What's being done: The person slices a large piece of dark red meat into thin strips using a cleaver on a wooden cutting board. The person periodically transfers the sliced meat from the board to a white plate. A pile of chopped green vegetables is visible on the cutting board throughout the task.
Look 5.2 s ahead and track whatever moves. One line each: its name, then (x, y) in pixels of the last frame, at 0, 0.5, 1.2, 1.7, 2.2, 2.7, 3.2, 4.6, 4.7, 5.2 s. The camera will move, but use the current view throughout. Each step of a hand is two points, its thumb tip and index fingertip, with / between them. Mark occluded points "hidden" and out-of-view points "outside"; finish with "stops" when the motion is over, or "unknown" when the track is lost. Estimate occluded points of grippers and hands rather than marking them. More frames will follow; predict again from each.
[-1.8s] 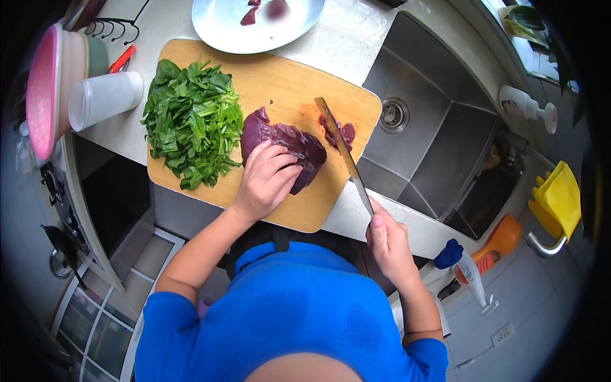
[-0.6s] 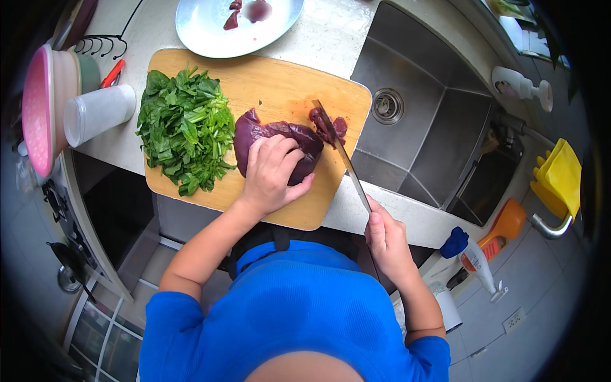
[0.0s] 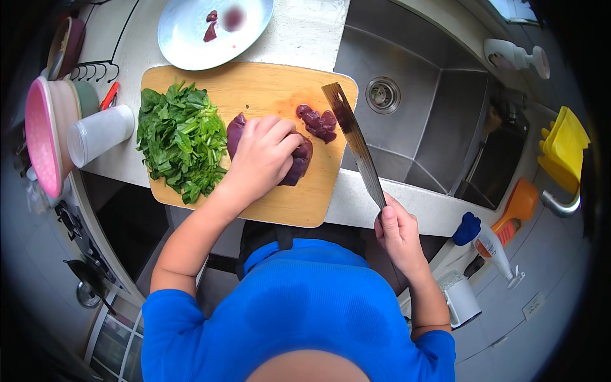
dark steel cleaver: (355, 141) (371, 138) (340, 134) (279, 29) (372, 97) (389, 116) (355, 135) (307, 138) (298, 129) (319, 107)
large piece of dark red meat: (268, 150) (268, 150) (268, 150) (268, 150) (278, 149) (292, 153) (289, 141) (277, 146) stops
small bunch of meat slices: (317, 123) (316, 123) (322, 128) (208, 30) (202, 29) stops
left hand: (282, 154)/(295, 142) (311, 144)/(313, 112) (326, 139)/(326, 108) (214, 41)/(211, 31) (323, 174)/(327, 155) (300, 186)/(301, 164) (311, 152)/(315, 139) (293, 138)/(293, 119) (293, 138)/(293, 119) (288, 140)/(291, 127)
right hand: (381, 206)/(371, 187) (383, 194)/(377, 208) (353, 184)/(359, 199) (310, 85)/(322, 106) (380, 169)/(387, 169) (389, 187)/(382, 182) (366, 195)/(374, 167) (349, 196)/(353, 167) (336, 186)/(341, 157) (352, 174)/(354, 150)

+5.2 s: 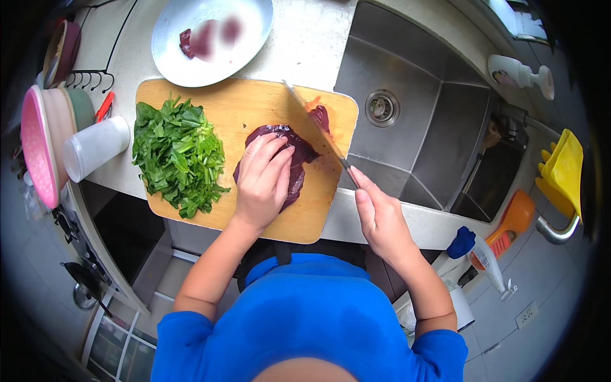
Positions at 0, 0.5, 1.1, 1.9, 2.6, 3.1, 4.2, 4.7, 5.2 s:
dark steel cleaver: (318, 127) (262, 137) (312, 111) (288, 162) (352, 119) (337, 157) (315, 121) (318, 119) (306, 169)
left hand: (286, 160)/(289, 147) (283, 162)/(286, 147) (283, 161)/(286, 151) (279, 165)/(282, 150) (306, 147)/(311, 137) (301, 154)/(307, 139) (289, 149)/(296, 140) (300, 185)/(307, 169) (302, 178)/(303, 162)
right hand: (349, 197)/(352, 171) (309, 193)/(318, 162) (344, 177)/(345, 155) (318, 215)/(327, 183) (375, 200)/(364, 178) (357, 221)/(352, 203) (343, 187)/(339, 172) (339, 202)/(344, 169) (350, 227)/(353, 196)

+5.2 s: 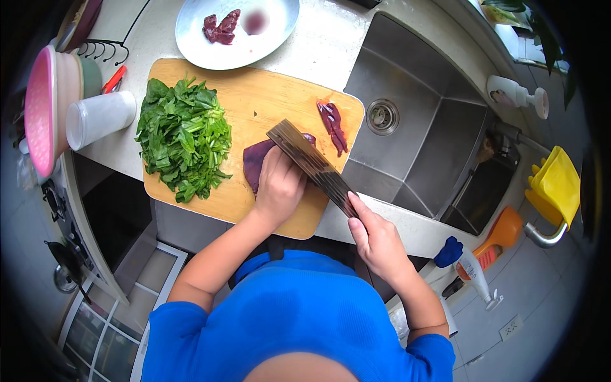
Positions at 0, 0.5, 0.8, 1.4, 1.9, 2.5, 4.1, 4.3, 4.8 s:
dark steel cleaver: (309, 162) (305, 108) (300, 159) (301, 130) (321, 133) (314, 142) (267, 140) (294, 153) (305, 166)
left hand: (303, 172)/(307, 156) (298, 170)/(303, 154) (296, 173)/(298, 156) (294, 165)/(298, 152) (297, 146)/(301, 133) (292, 141)/(296, 131) (296, 168)/(300, 156) (291, 164)/(293, 154) (294, 170)/(298, 156)
right hand: (347, 222)/(351, 193) (340, 176)/(338, 158) (344, 216)/(346, 188) (338, 184)/(334, 165) (359, 190)/(351, 176) (348, 199)/(345, 184) (310, 184)/(315, 156) (337, 194)/(336, 171) (350, 216)/(350, 189)

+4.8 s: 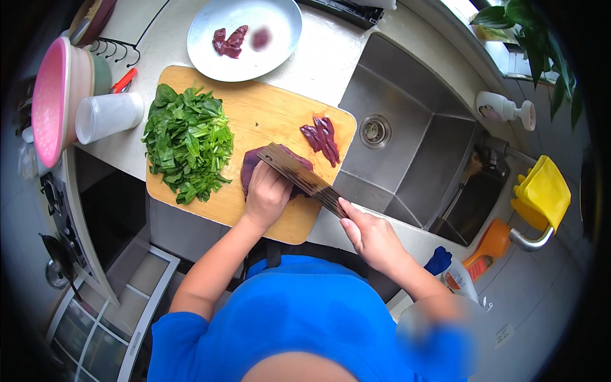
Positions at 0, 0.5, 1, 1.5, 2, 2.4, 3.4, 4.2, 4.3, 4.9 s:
dark steel cleaver: (300, 175) (289, 157) (274, 158) (283, 173) (272, 166) (309, 139) (287, 168) (271, 138) (295, 124) (349, 127)
large piece of dark red meat: (276, 172) (276, 173) (275, 173) (272, 178) (272, 178) (287, 163) (276, 167) (284, 171) (282, 175) (282, 183)
left hand: (290, 178)/(294, 166) (286, 175)/(288, 165) (287, 180)/(291, 166) (275, 180)/(278, 169) (278, 182)/(279, 170) (290, 169)/(294, 158) (276, 168)/(276, 155) (275, 171)/(277, 162) (272, 172)/(274, 166) (287, 141)/(284, 136)
right hand: (340, 222)/(341, 198) (323, 202)/(325, 180) (309, 207)/(316, 181) (325, 217)/(327, 192) (311, 208)/(313, 186) (343, 210)/(343, 187) (323, 218)/(329, 193) (311, 181)/(314, 167) (330, 171)/(327, 180) (352, 201)/(348, 178)

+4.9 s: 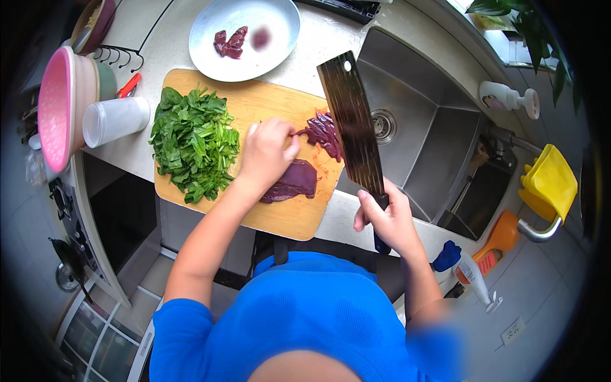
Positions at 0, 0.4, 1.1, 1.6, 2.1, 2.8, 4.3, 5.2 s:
dark steel cleaver: (352, 122) (297, 144) (307, 125) (287, 113) (368, 134) (330, 141) (337, 87) (317, 164)
large piece of dark red meat: (286, 179) (286, 179) (286, 179) (286, 179) (286, 179) (286, 179) (278, 171) (300, 167)
bunch of thin meat strips: (325, 134) (325, 134) (325, 134) (325, 134) (329, 134) (325, 137) (282, 48) (282, 48)
left hand: (293, 138)/(290, 133) (272, 143)/(270, 138) (294, 142)/(294, 136) (310, 155)/(307, 145) (322, 152)/(320, 116) (322, 155)/(323, 126) (300, 183)/(282, 157) (304, 169)/(307, 153)
right hand: (357, 195)/(354, 173) (328, 207)/(330, 182) (336, 175)/(333, 166) (318, 167)/(322, 151) (394, 166)/(376, 191) (363, 168)/(354, 201) (356, 157)/(356, 154) (348, 211)/(358, 182)

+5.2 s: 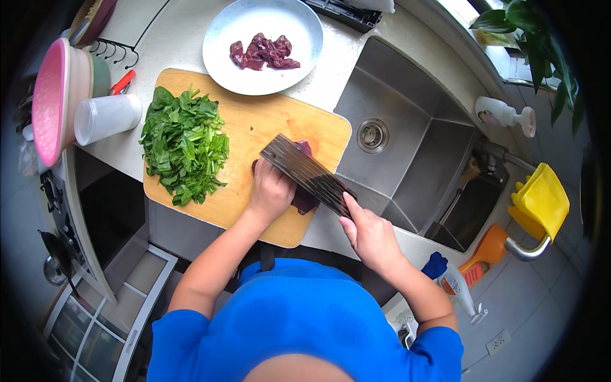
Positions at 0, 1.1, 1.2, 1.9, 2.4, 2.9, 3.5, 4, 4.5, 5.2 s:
dark steel cleaver: (305, 172) (276, 166) (265, 158) (295, 147) (274, 151) (291, 176) (284, 172) (293, 147) (271, 164) (288, 156)
large piece of dark red meat: (288, 175) (257, 169) (257, 170) (278, 180) (277, 185) stops
thin meat slice: hidden hidden hidden hidden (299, 158) (294, 161) (294, 161) (310, 160) (308, 167) (308, 167)
left hand: (292, 176)/(296, 161) (272, 168)/(273, 152) (273, 170)/(274, 154) (291, 188)/(300, 174) (288, 181)/(288, 169) (286, 178)/(286, 164) (286, 179)/(286, 162) (285, 178)/(286, 168) (286, 185)/(287, 169) (283, 179)/(285, 171)
right hand: (334, 221)/(346, 192) (317, 212)/(322, 185) (307, 203)/(310, 178) (327, 200)/(326, 183) (306, 204)/(314, 181) (324, 232)/(332, 205) (307, 222)/(319, 195) (322, 208)/(329, 184) (302, 215)/(313, 189) (319, 211)/(324, 187)

